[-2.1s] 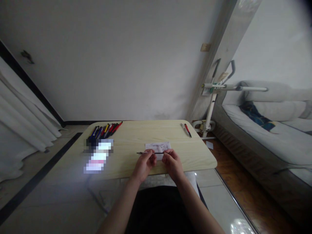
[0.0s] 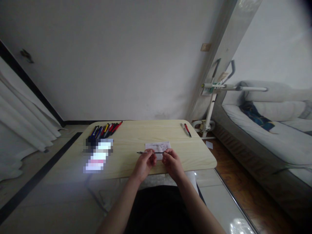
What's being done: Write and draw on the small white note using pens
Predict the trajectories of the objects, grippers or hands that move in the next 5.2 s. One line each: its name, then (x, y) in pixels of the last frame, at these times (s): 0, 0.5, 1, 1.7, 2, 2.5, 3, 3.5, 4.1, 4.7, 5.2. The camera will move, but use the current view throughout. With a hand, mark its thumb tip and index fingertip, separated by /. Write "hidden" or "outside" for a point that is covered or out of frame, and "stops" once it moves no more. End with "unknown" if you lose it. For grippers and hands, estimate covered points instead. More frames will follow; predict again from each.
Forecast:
thin black pen refill: (159, 153) (159, 153) (161, 153) (164, 152) (164, 152) (164, 151) (161, 148) (164, 148) stops
right hand: (165, 154)/(167, 153) (165, 154)/(168, 154) (166, 153)/(169, 154) (169, 153)/(171, 154) (169, 152)/(171, 154) (169, 151)/(170, 151) (164, 150)/(163, 147) (165, 150)/(165, 146) stops

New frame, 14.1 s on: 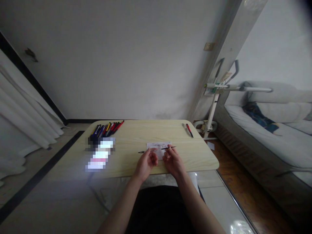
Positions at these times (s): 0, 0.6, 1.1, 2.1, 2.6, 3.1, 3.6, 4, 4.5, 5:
left hand: (150, 149)/(157, 150) (149, 149)/(156, 150) (150, 150)/(157, 150) (151, 151)/(152, 160) (148, 150)/(150, 160) (156, 152)/(157, 159) (151, 146)/(152, 150) (152, 148)/(151, 149) (150, 149)/(145, 143) (149, 149)/(144, 143)
right hand: (170, 149)/(170, 146) (170, 149)/(170, 146) (170, 149)/(170, 147) (169, 145)/(170, 138) (170, 143)/(170, 142) (176, 146)/(174, 145) (155, 158)/(156, 152) stops

